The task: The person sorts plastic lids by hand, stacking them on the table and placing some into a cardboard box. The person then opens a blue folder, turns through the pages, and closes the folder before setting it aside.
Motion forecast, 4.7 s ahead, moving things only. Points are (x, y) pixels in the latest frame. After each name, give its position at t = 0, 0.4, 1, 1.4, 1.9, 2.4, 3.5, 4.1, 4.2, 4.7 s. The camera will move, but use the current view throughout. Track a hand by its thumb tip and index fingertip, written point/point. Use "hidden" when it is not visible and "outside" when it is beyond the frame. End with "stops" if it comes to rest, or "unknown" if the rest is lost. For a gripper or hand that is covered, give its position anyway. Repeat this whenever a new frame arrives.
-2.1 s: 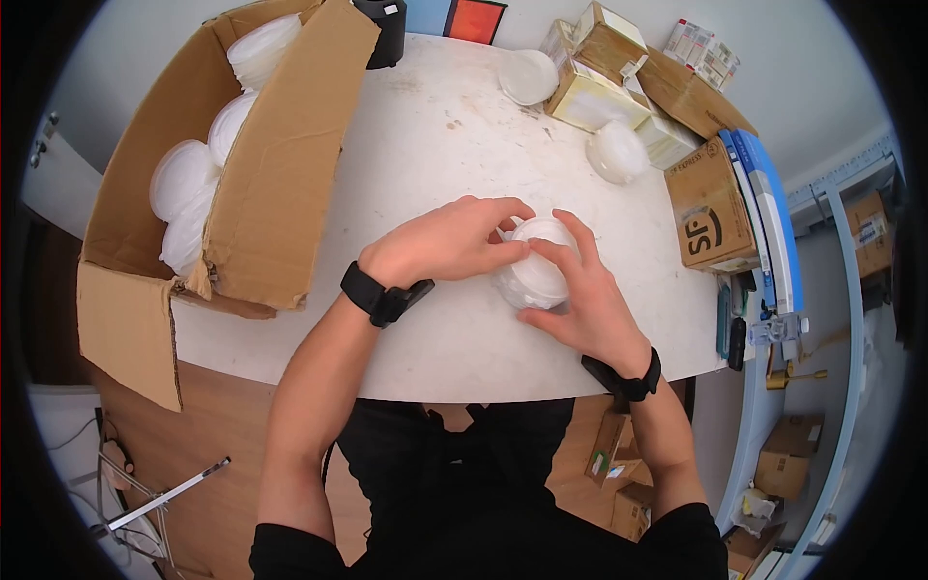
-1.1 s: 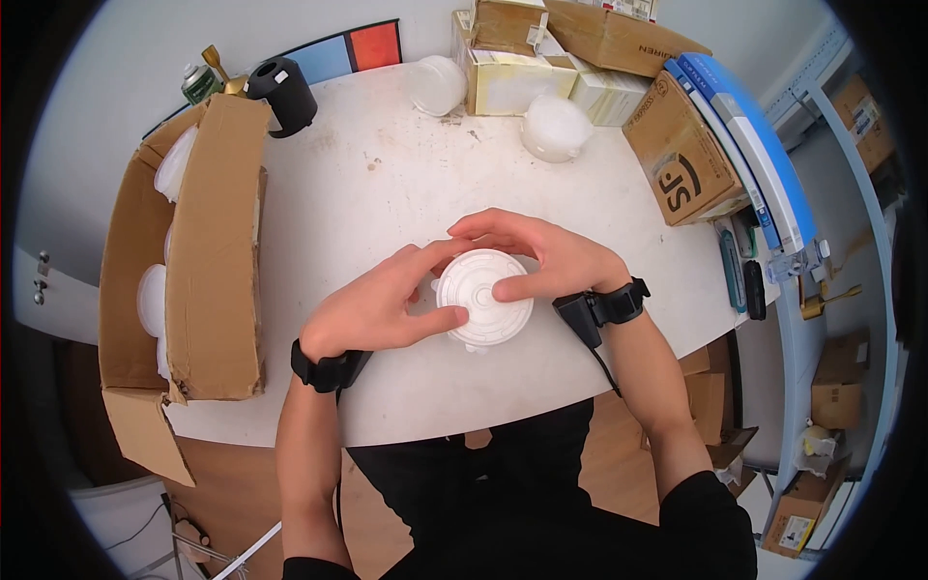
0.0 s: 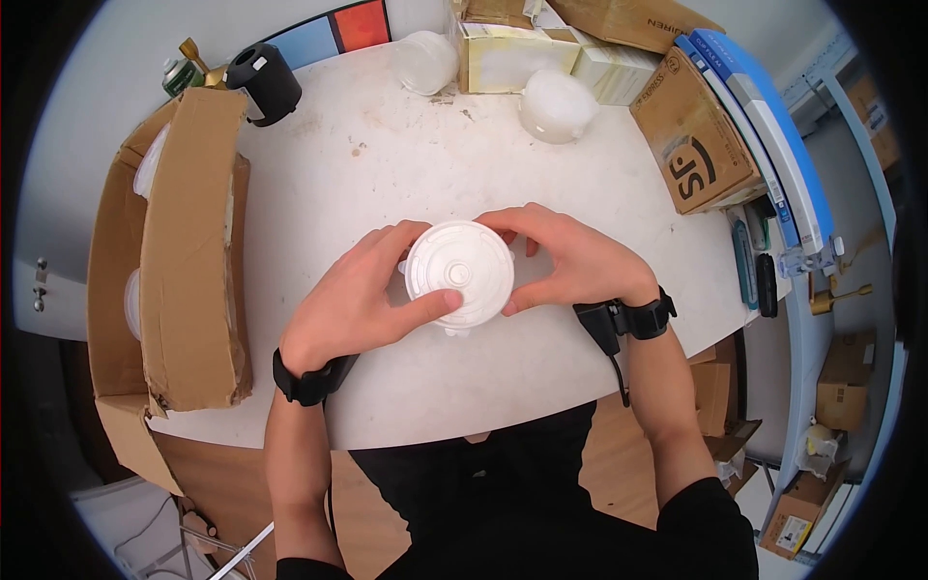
tall stack of white plastic lids: (458, 274) (462, 303) (466, 270) (361, 362) (61, 318) (110, 351) (123, 361) stops
left hand: (456, 300)/(433, 244) (458, 341)/(439, 253) (462, 323)/(442, 202) (387, 431)/(290, 249) (52, 346)/(36, 284) (89, 356)/(100, 327) (109, 370)/(111, 325) (124, 409)/(97, 321) (128, 409)/(101, 321) (145, 405)/(113, 311)
right hand: (511, 313)/(474, 228) (517, 337)/(465, 222) (507, 321)/(469, 189) (525, 189)/(486, 170) (498, 214)/(475, 199) (489, 235)/(473, 217) (482, 265)/(472, 242) stops

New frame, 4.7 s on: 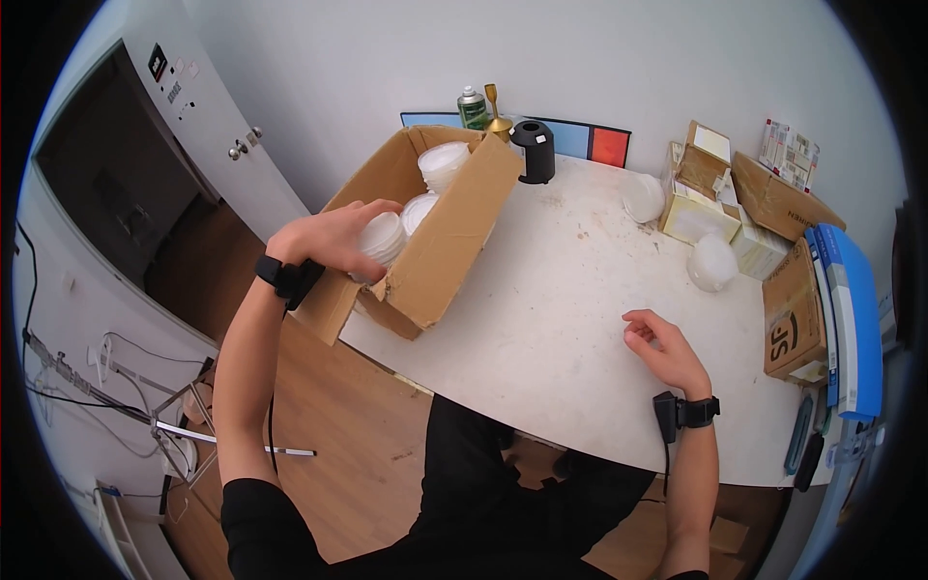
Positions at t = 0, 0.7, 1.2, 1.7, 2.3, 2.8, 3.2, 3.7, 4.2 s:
short stack of translucent plastic lids: (642, 197) (642, 197) (642, 197) (642, 197) (642, 197) (641, 200) (615, 262) (613, 314) (611, 324)
left hand: (380, 273)/(392, 213) (386, 232)/(397, 176) (636, 336)/(668, 282) (718, 296)/(735, 264) (637, 189)/(634, 150) (649, 216)/(641, 180) (624, 284)/(619, 244) (607, 340)/(610, 293) (593, 352)/(624, 289)
right hand: (627, 337)/(626, 323) (626, 337)/(626, 323) (627, 339)/(625, 324) (627, 334)/(627, 322) (628, 337)/(625, 324) (628, 336)/(625, 325) (635, 329)/(635, 316) (636, 334)/(636, 305) (627, 343)/(631, 309)

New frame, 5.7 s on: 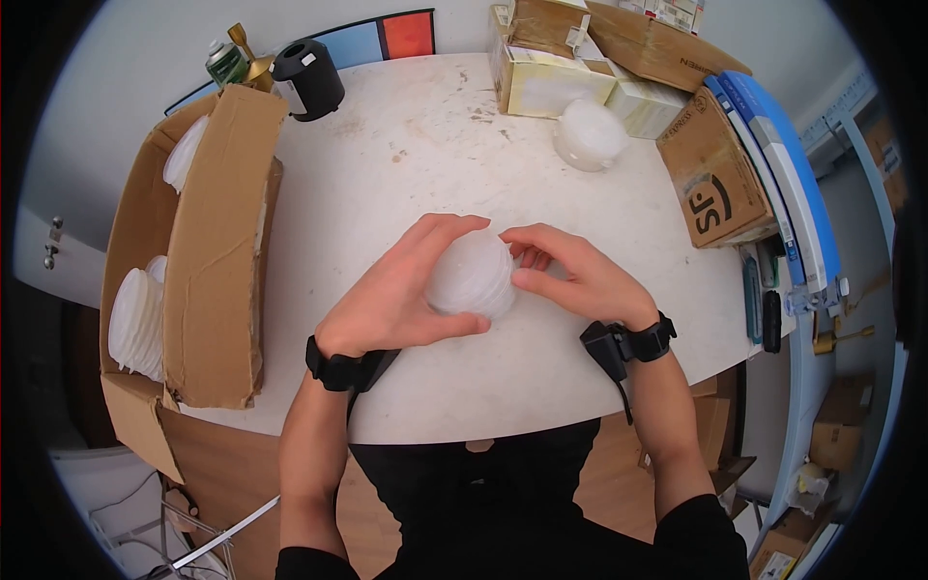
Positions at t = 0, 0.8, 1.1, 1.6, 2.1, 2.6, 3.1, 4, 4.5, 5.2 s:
short stack of translucent plastic lids: (470, 274) (470, 270) (467, 265) (474, 281) (474, 281) (474, 281) (474, 281) (417, 304) (479, 280) (477, 284)
short stack of translucent plastic lids: (590, 135) (590, 135) (590, 135) (590, 135) (586, 138) (580, 142) (569, 151) (467, 275) (477, 327) (470, 329)
left hand: (476, 326)/(485, 226) (478, 320)/(480, 215) (477, 314)/(479, 208) (481, 328)/(527, 225) (610, 173)/(619, 114) (586, 201)/(589, 138) (578, 192)/(544, 91) (473, 378)/(394, 222) (478, 365)/(412, 282) (485, 357)/(428, 285)
right hand: (514, 282)/(502, 245) (520, 276)/(509, 245) (518, 284)/(509, 244) (537, 254)/(527, 227) (535, 252)/(522, 232) (534, 254)/(527, 236) (532, 239)/(530, 234) (504, 298)/(514, 277) (497, 293)/(517, 265) (505, 283)/(514, 266)

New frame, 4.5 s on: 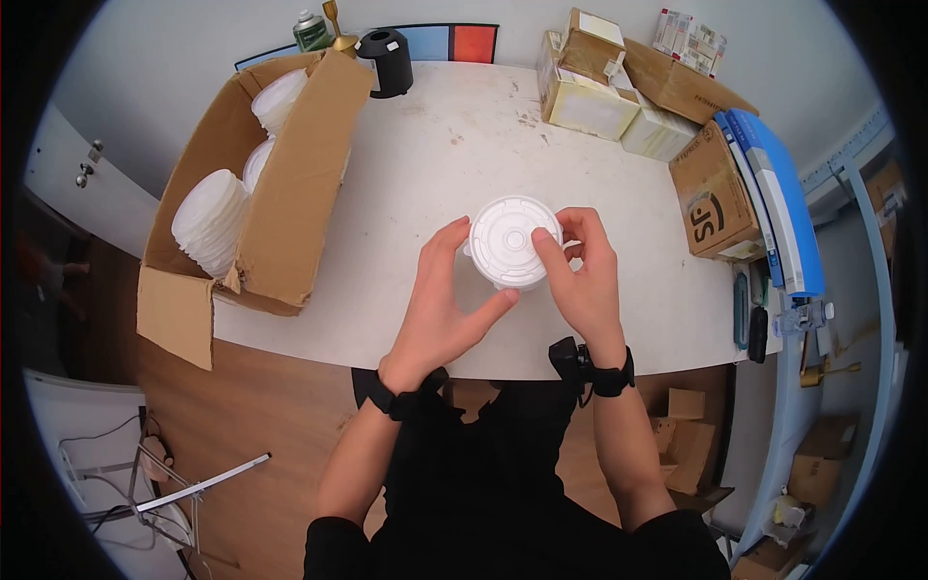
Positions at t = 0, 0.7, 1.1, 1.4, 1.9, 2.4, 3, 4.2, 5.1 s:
short stack of translucent plastic lids: (515, 239) (511, 246) (492, 276) (480, 282) (474, 282) (480, 282) (513, 316) (130, 230) (252, 166)
short stack of translucent plastic lids: (516, 261) (507, 268) (508, 282) (504, 286) (503, 286) (505, 286) (527, 322) (119, 306) (242, 134)
left hand: (510, 297)/(470, 222) (515, 293)/(477, 233) (505, 320)/(469, 256) (501, 324)/(463, 263) (500, 328)/(461, 263) (507, 334)/(471, 266) (520, 346)/(492, 273) (129, 340)/(72, 212) (238, 131)/(246, 120)
right hand: (535, 236)/(549, 224) (539, 235)/(544, 230) (531, 301)/(542, 253) (544, 300)/(538, 262) (544, 298)/(541, 259) (542, 303)/(542, 260) (534, 331)/(552, 268) (533, 334)/(530, 294) (523, 331)/(514, 322)

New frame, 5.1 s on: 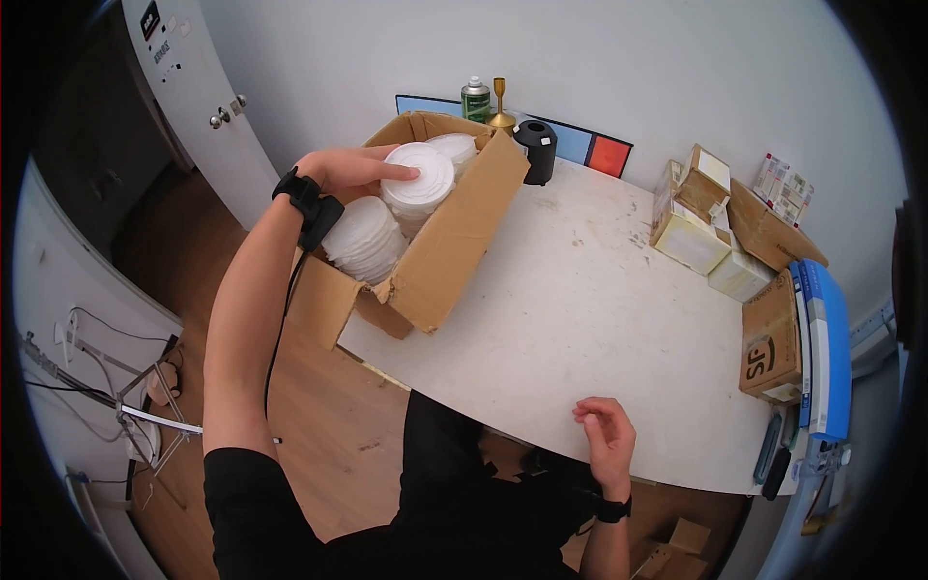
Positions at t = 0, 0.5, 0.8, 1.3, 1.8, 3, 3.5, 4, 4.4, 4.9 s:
short stack of translucent plastic lids: (418, 174) (412, 185) (415, 189) (415, 185) (411, 187) (417, 176) (435, 190) (416, 184) stops
left hand: (420, 173)/(419, 162) (415, 183)/(417, 171) (416, 190)/(415, 175) (416, 203)/(421, 174) (392, 179)/(387, 149) (420, 202)/(432, 155) (429, 233)/(450, 175) (369, 188)/(384, 142) (409, 198)/(429, 165) (410, 216)/(432, 175)

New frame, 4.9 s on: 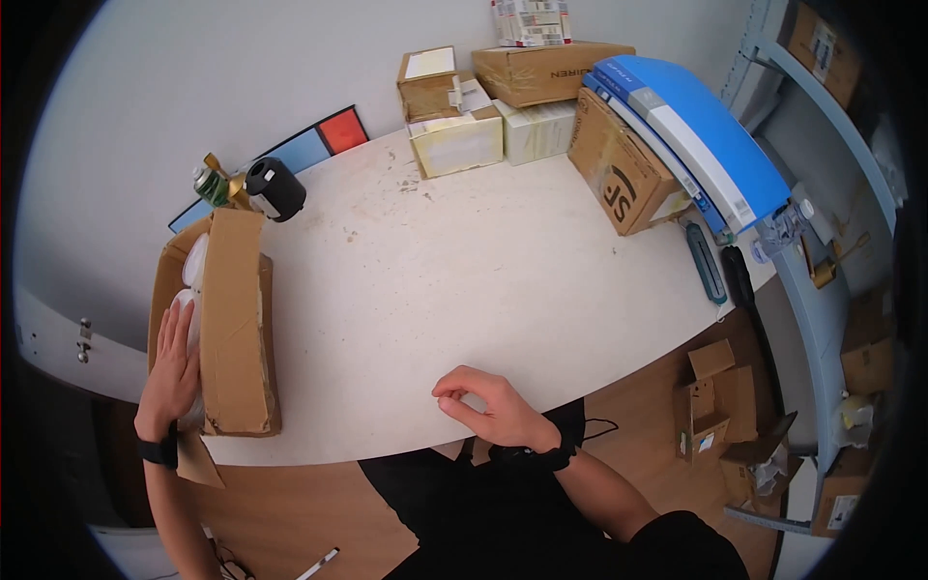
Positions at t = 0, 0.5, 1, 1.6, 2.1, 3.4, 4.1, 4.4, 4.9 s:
left hand: (194, 350)/(186, 304) (329, 445)/(322, 373) (409, 302)/(422, 282) (407, 295)/(412, 285) (409, 302)/(415, 291) (396, 290)/(401, 283) stops
right hand: (443, 403)/(436, 396) (444, 402)/(436, 397) (442, 399)/(436, 393) (448, 357)/(437, 351) (433, 263)/(429, 269) (446, 254)/(445, 262) (747, 222)/(724, 234) (767, 210)/(748, 236) (777, 192)/(770, 216)

